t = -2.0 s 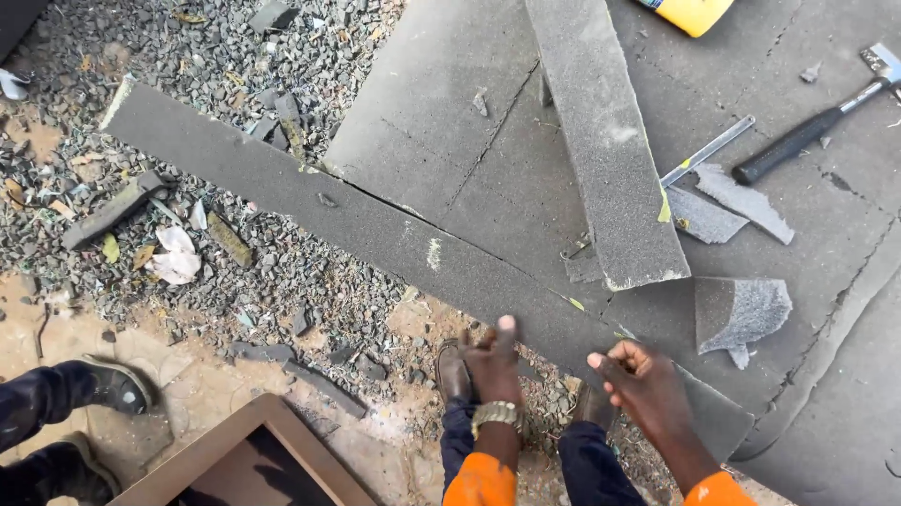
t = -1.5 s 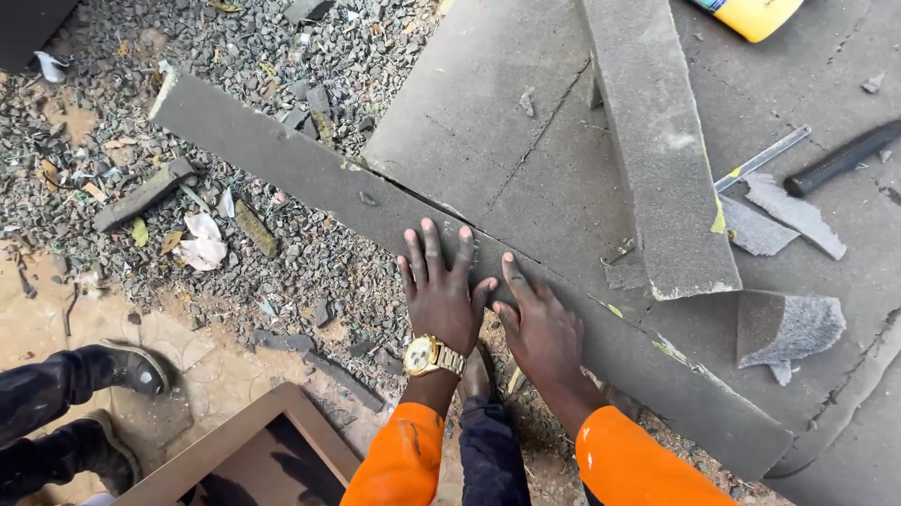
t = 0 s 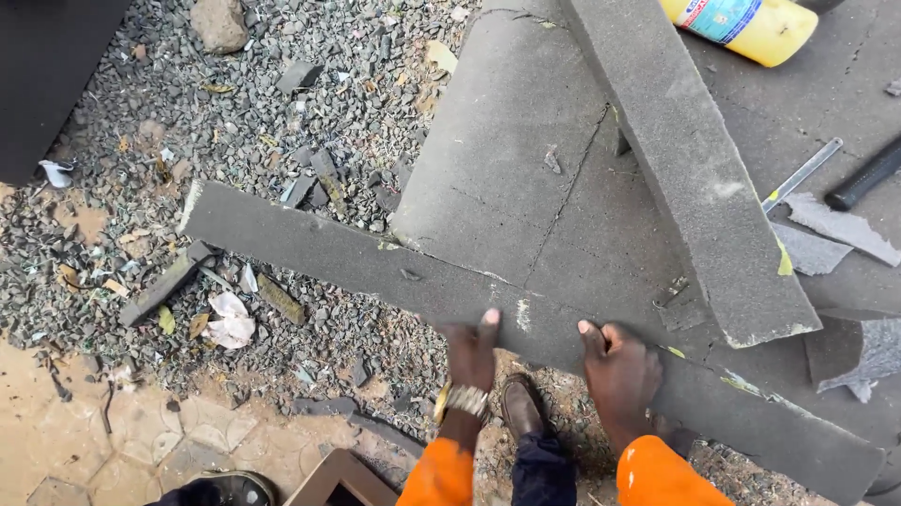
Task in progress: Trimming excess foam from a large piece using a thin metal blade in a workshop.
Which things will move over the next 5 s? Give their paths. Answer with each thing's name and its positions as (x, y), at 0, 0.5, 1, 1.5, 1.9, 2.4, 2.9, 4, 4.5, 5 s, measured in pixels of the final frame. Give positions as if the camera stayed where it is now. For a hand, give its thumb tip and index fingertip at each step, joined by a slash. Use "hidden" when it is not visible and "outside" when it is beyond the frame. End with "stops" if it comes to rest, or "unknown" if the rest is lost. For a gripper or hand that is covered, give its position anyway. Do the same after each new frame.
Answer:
long grey foam strip with a white scuff mark: (518, 320) (518, 331) (516, 319) (469, 300) (488, 308) (492, 301) (513, 306) (461, 284) (456, 285) (486, 299)
left hand: (496, 307)/(498, 339) (370, 282)/(313, 301) (372, 244)/(342, 221) (340, 265)/(332, 248) (367, 276)/(355, 243) (389, 258)/(342, 230) (397, 235)/(385, 241) (389, 236)/(349, 234) (396, 237)/(375, 234) (385, 234)/(385, 238)
right hand: (583, 324)/(602, 363) (472, 321)/(474, 283) (410, 312)/(411, 253) (379, 310)/(405, 275) (392, 313)/(402, 274) (419, 311)/(441, 294) (449, 297)/(437, 303) (380, 221)/(392, 217) (388, 178)/(394, 176) (382, 187)/(396, 184)

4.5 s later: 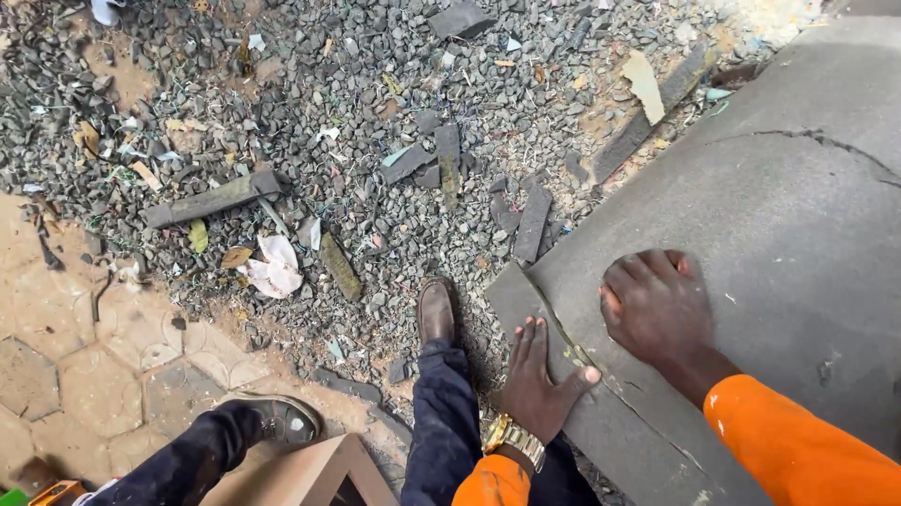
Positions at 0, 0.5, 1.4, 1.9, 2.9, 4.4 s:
long grey foam strip with a white scuff mark: (669, 478) (666, 475) (594, 416) (577, 404) (631, 442) (655, 459)
left hand: (598, 370)/(538, 318) (546, 317)/(525, 301) (534, 298)/(525, 288) (544, 298)/(535, 287) (565, 337)/(556, 313) (613, 372)/(586, 309)
right hand: (609, 289)/(614, 286) (593, 292)/(600, 285) (592, 284)/(593, 278) (590, 283)/(591, 273) (586, 285)/(596, 276) (648, 447)/(675, 440)

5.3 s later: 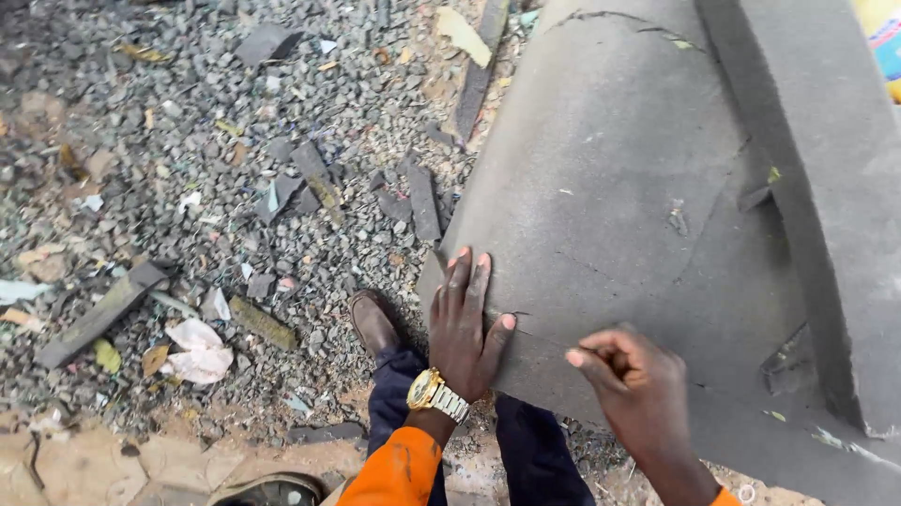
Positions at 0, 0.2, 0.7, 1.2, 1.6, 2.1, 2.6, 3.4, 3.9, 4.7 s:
long grey foam strip with a white scuff mark: (570, 382) (575, 389) (606, 382) (514, 362) (486, 346) (481, 345) (504, 363) (505, 364) (490, 355) (518, 345)
left hand: (509, 316)/(479, 258) (475, 295)/(431, 248) (431, 285)/(429, 266) (447, 266)/(454, 270) (446, 262)/(443, 254) (446, 247)/(444, 247) (444, 294)/(458, 296) (471, 288)/(472, 287) (456, 293)/(447, 273) (448, 277)/(460, 273)
right hand: (564, 357)/(570, 362) (517, 341)/(523, 336) (506, 133)/(522, 112) (505, 131)/(504, 122) (506, 124)/(502, 126) (497, 117)/(494, 117) (497, 131)/(502, 126) (494, 130)/(496, 129) (488, 132)/(494, 132) (450, 266)/(461, 265)

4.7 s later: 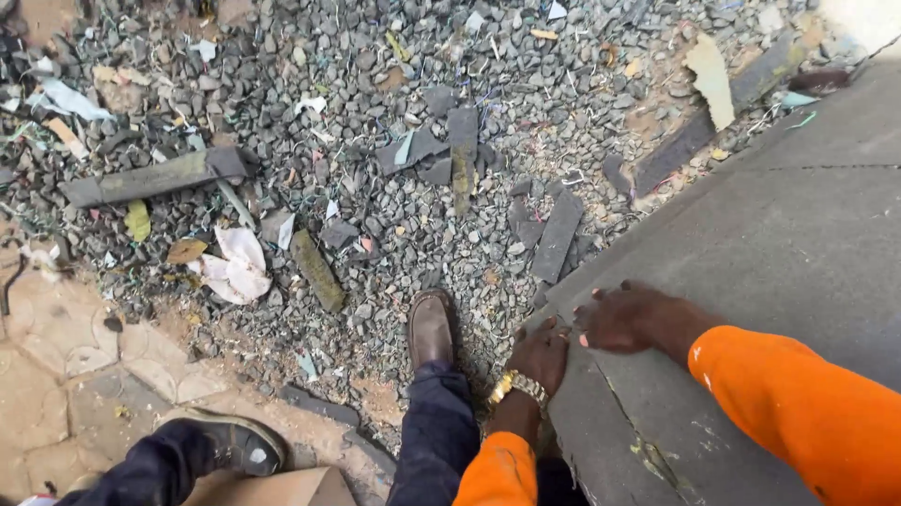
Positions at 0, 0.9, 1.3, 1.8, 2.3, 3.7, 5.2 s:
long grey foam strip with a white scuff mark: (612, 457) (606, 448) (651, 499) outside outside outside outside
left hand: (562, 336)/(568, 331) (567, 333)/(563, 316) (546, 329)/(550, 322) (581, 359)/(583, 342) (580, 419)/(592, 382) outside outside
right hand: (590, 338)/(594, 338) (562, 346)/(571, 333) (574, 341)/(573, 335) (578, 351)/(585, 350) (595, 439)/(593, 414) outside outside

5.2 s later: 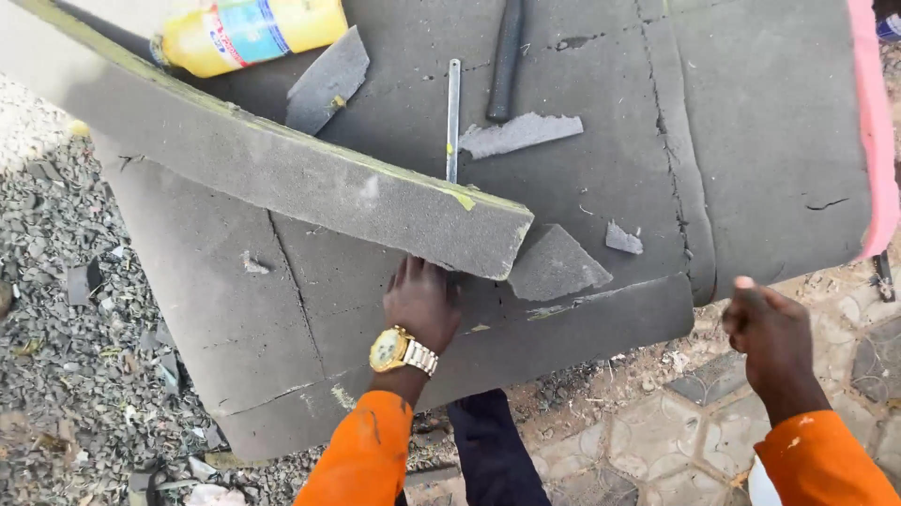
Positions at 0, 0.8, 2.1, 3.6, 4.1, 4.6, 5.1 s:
long grey foam strip with a white scuff mark: (422, 372) (430, 373) (376, 377) stops
long grey foam strip with a yellow glue spot: (268, 162) (268, 162) (268, 162) (267, 157) (278, 156) (265, 160) (248, 170)
thin metal blade: (453, 121) (453, 121) (453, 133) (665, 260) (296, 247) (663, 192) (651, 277)
left hand: (455, 288)/(441, 272) (446, 288)/(435, 269) (318, 412)/(314, 422) (431, 263)/(423, 271) (424, 266)/(416, 268) (416, 283)/(407, 280) (401, 362)/(344, 321)
right hand: (739, 284)/(735, 315) (698, 306)/(713, 320) (480, 188)/(480, 195) (775, 292)/(781, 262) (394, 221)/(393, 201) (706, 201)/(723, 182) (703, 472)/(645, 492)

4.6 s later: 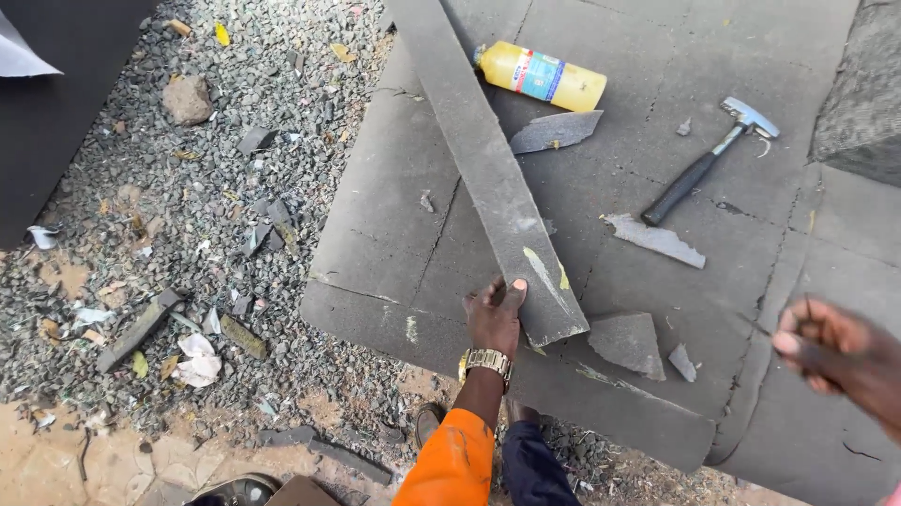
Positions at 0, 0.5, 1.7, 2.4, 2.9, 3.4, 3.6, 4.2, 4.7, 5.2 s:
long grey foam strip with a white scuff mark: (425, 337) (425, 337) (425, 337) (425, 337) (425, 337) (410, 317) (410, 320) (439, 312) (404, 323) (417, 320)
thin metal blade: (746, 323) (765, 306) (372, 337) (234, 306) (280, 297) (295, 301) (294, 304) (279, 305) (280, 313) (289, 313)
left hand: (523, 283)/(508, 281) (527, 305)/(487, 266) (300, 368)/(301, 372) (315, 325)/(310, 325) (354, 313)/(360, 317) (352, 296)/(372, 309) (357, 295)/(373, 303) (380, 300)/(392, 303) (350, 315)/(362, 315) (362, 317)/(374, 323)
right hand: (770, 349)/(788, 347) (706, 474)/(651, 477) (432, 397)/(444, 363) (252, 287)/(265, 289) (287, 282)/(297, 286) (303, 292)/(315, 291) (304, 298)/(315, 296) (291, 299)/(300, 300) (286, 304)/(296, 310) (293, 307)/(300, 304)

